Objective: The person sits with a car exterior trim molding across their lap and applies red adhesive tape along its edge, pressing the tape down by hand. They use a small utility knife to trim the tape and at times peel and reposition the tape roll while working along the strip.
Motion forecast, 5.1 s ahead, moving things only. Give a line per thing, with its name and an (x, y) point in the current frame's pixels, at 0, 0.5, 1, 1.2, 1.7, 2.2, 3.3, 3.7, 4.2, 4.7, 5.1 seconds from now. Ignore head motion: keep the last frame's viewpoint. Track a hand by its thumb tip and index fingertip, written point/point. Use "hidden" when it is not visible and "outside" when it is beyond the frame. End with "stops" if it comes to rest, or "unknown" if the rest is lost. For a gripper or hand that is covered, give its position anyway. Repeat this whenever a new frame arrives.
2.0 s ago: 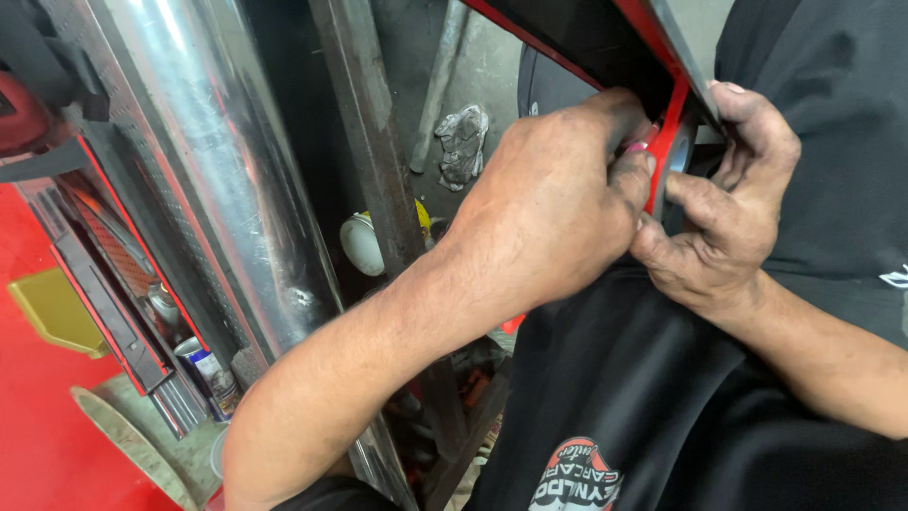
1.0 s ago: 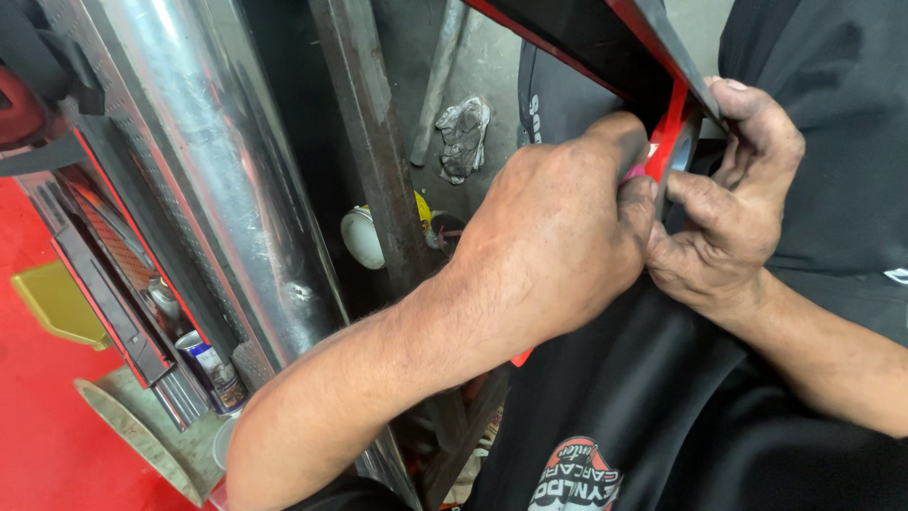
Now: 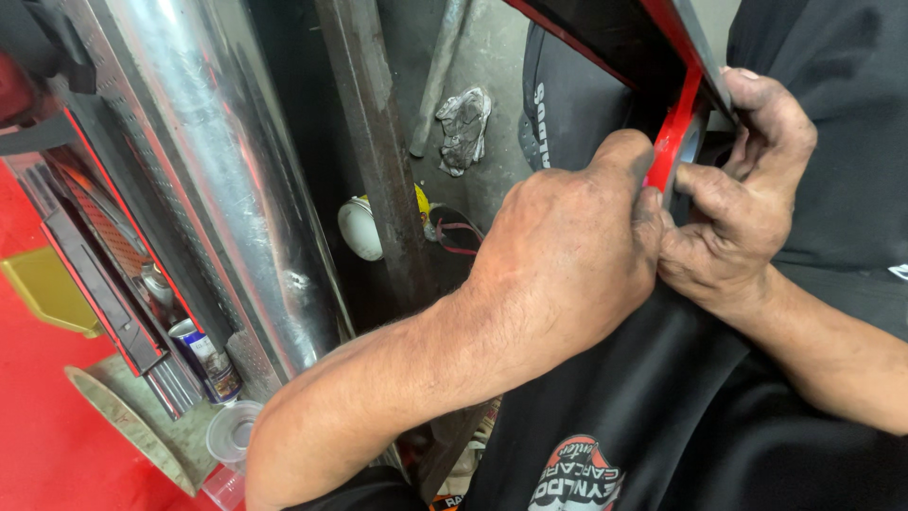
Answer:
black car trim molding: (636, 34) (641, 39) (643, 37) (635, 35) (632, 40) (630, 45) (768, 19) (780, 11) outside outside (698, 4)
red adhesive tape roll: (680, 150) (680, 158) (688, 154) (686, 152) (681, 158) (680, 162) (774, 137) (747, 146) (756, 140) (752, 142) (735, 119)
pink utility knife: (589, 273) (578, 247) (598, 242) (600, 249) (602, 267) (603, 278) hidden hidden hidden hidden hidden
left hand: (659, 199)/(632, 179) (648, 165)/(637, 146) (670, 162)/(652, 142) (674, 166)/(653, 147) (671, 190)/(645, 174) (670, 196)/(641, 181) (800, 53)/(799, 18) (792, 50)/(792, 27) (795, 33)/(783, 26) (800, 17)/(774, 36) (766, 32)/(742, 44)
right hand: (637, 196)/(661, 171) (632, 209)/(655, 166) (637, 185)/(658, 164) (630, 191)/(657, 171) (637, 191)/(662, 180) (644, 194)/(663, 183) (729, 178)/(752, 161) (709, 184)/(726, 160) (710, 174)/(723, 162) (705, 173)/(721, 152) (703, 162)/(712, 153)

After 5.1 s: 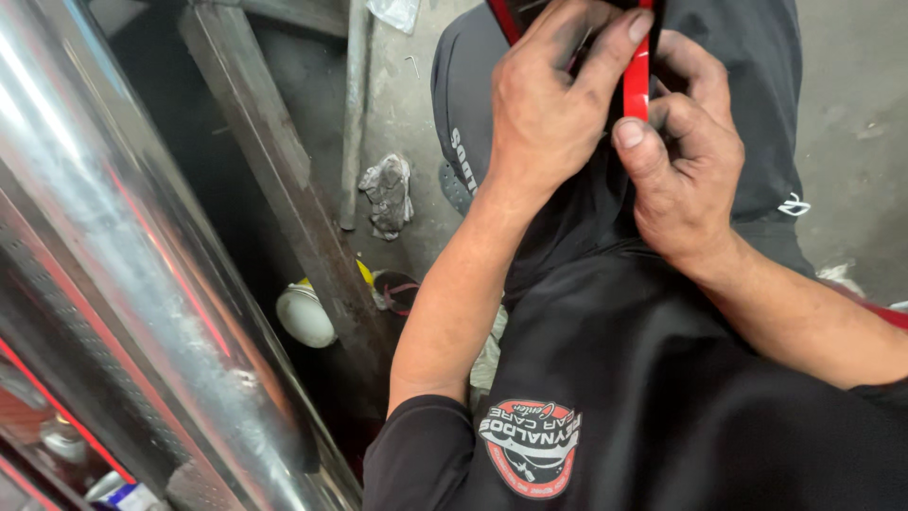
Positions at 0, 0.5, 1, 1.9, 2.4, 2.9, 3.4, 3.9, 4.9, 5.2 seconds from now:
black car trim molding: (575, 6) (572, 12) (582, 12) (579, 2) (550, 16) (525, 21) (531, 36) (540, 45) (555, 63) (555, 65)
red adhesive tape roll: (636, 91) (632, 83) (630, 92) (629, 116) (622, 140) (623, 145) (621, 131) (619, 138) (619, 151) (620, 152)
pink utility knife: hidden hidden hidden hidden (547, 191) (545, 249) (553, 278) (557, 283) (577, 307) (580, 312)
left hand: (635, 15)/(618, 32) (629, 30)/(611, 33) (627, 22)/(604, 22) (540, 135)/(540, 64) (612, 123)/(602, 97) (618, 89)/(608, 93) (608, 138)/(593, 123) (611, 140)/(596, 136) (624, 168)/(605, 167) (623, 173)/(606, 168)
right hand: (624, 130)/(625, 129) (626, 115)/(618, 132) (619, 127)/(609, 119) (610, 158)/(611, 142) (605, 185)/(607, 159) (601, 192)/(606, 167) (603, 201)/(600, 161) (595, 203)/(600, 166) (590, 183)/(607, 167) (590, 182)/(607, 169)

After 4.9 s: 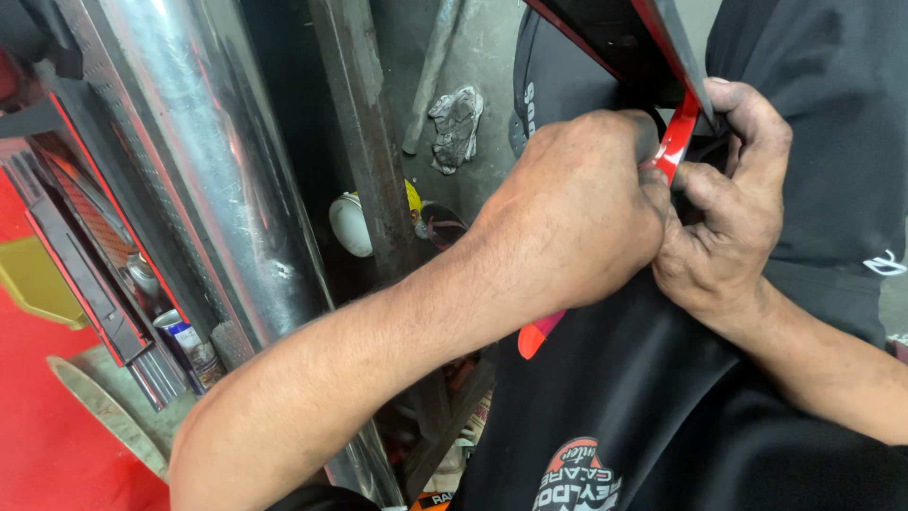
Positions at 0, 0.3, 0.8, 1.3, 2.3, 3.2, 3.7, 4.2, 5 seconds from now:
black car trim molding: (631, 40) (631, 42) (633, 44) (701, 33) (726, 15) (676, 27) (676, 23) (680, 26) (684, 21)
red adhesive tape roll: (672, 156) (672, 158) (670, 163) (712, 141) (712, 138) (684, 134) stops
pink utility knife: (560, 305) (562, 311) (561, 321) (595, 120) (674, 97) (564, 93) (595, 77) (565, 78) (528, 92)
left hand: (653, 181)/(639, 174) (650, 187)/(639, 175) (657, 188)/(644, 180) (649, 106)/(652, 79) (712, 96)/(730, 65) (619, 123)/(657, 67) (651, 120)/(682, 71) (618, 122)/(647, 67) (600, 112)/(630, 58)
right hand: (628, 183)/(655, 170) (629, 182)/(654, 171) (630, 194)/(653, 171) (673, 177)/(691, 167) (694, 150)/(691, 144) (657, 161)/(657, 157) (658, 162)/(661, 154) (659, 158)/(663, 150) (654, 164)/(673, 149)

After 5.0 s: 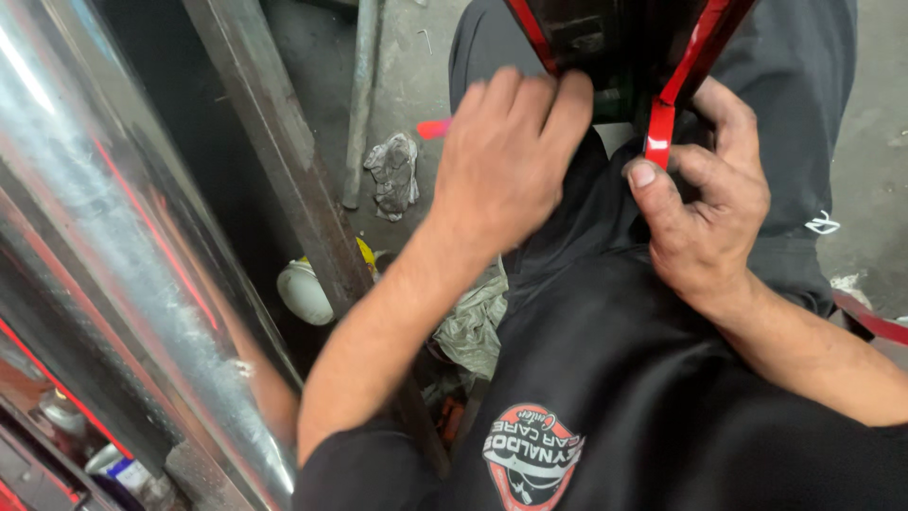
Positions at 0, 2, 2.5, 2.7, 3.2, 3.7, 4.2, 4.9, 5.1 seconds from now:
black car trim molding: (629, 34) outside (682, 12) (674, 52) (640, 129) (629, 102) (628, 95) (603, 111) (603, 115)
red adhesive tape roll: (657, 139) hidden hidden hidden (891, 48) (702, 151) (713, 150) (609, 186) (601, 186)
pink utility knife: (490, 124) outside outside outside (539, 210) (566, 184) (596, 169) (180, 405) (180, 405)
left hand: (564, 130)/(585, 75) outside unknown
right hand: (632, 170)/(642, 153) outside unknown

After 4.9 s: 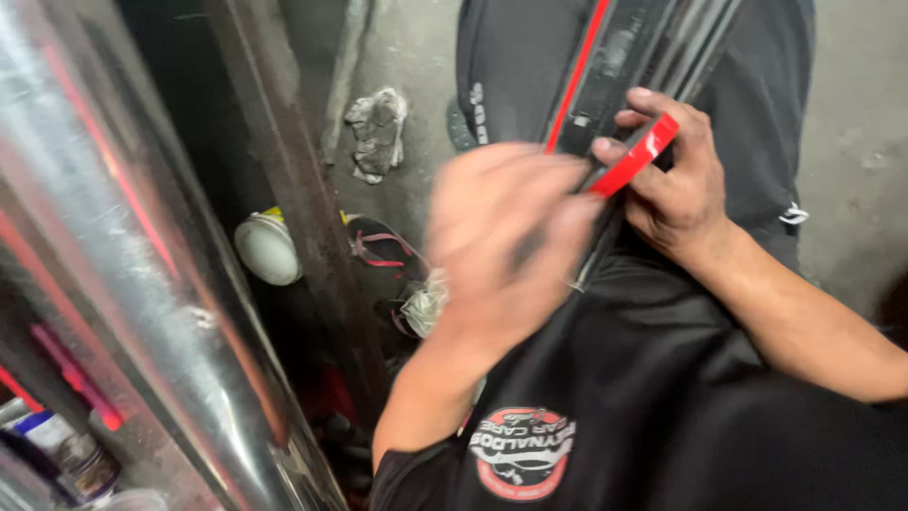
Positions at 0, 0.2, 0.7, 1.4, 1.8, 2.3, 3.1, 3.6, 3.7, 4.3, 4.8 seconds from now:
black car trim molding: (638, 71) (637, 76) (654, 54) (669, 42) (661, 52) (665, 50) (659, 54) (667, 51) (665, 53) (657, 63) (654, 65)
red adhesive tape roll: (630, 159) (630, 154) (627, 185) (627, 148) (625, 149) (631, 149) (628, 149) (645, 144) (640, 145) (628, 148) (628, 147)
left hand: (548, 194)/(536, 168) (608, 171)/(608, 148) (637, 125)/(633, 115) outside outside outside outside outside outside outside outside
right hand: (607, 169)/(603, 148) (602, 171)/(607, 163) (599, 228)/(610, 188) (608, 187)/(588, 174) (612, 188)/(583, 179) (619, 190)/(590, 174) (619, 196)/(591, 175) (636, 190)/(615, 163) (631, 194)/(606, 170) (621, 189)/(591, 180) (621, 188)/(592, 176)

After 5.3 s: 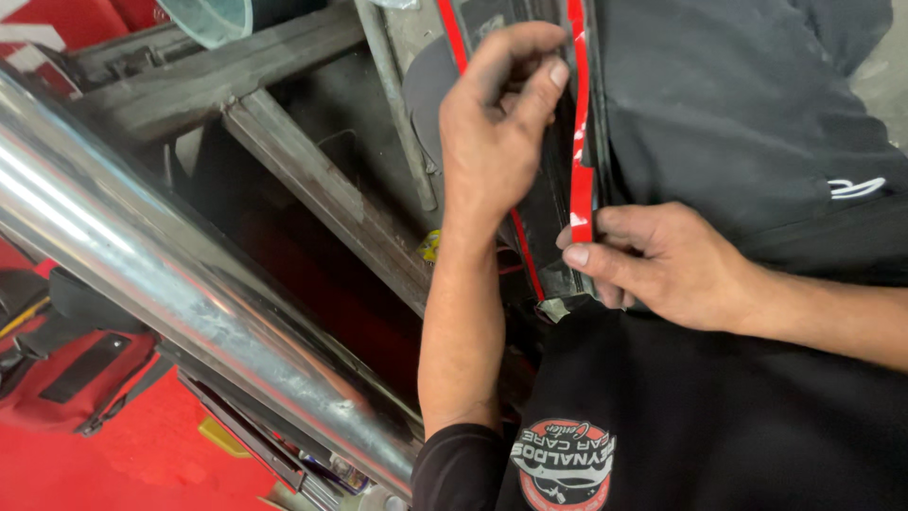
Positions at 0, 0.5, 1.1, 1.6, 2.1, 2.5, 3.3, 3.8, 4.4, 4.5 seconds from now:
black car trim molding: (553, 142) (547, 141) (551, 156) (546, 157) (543, 112) (542, 116) (537, 129) (532, 131) (592, 212) (598, 199)
red adhesive tape roll: (582, 207) (587, 222) (592, 227) (593, 237) (598, 240) (598, 240) (595, 246) (600, 248) (631, 193) (644, 182)
left hand: (560, 62)/(555, 37) (557, 121)/(580, 73) (553, 145)/(586, 90) (548, 160)/(583, 115) (559, 171)/(584, 131) (554, 176)/(584, 140) (568, 196)/(581, 154) (574, 202)/(578, 160) (306, 423)/(282, 431) (291, 449)/(279, 453)
right hand: (577, 253)/(566, 258) (589, 244)/(570, 259) (595, 242)/(576, 259) (592, 232)/(573, 263) (601, 218)/(583, 269) (597, 215)/(585, 267) (594, 228)/(582, 269) (599, 226)/(590, 270) (607, 175)/(604, 217) (627, 169)/(623, 208)

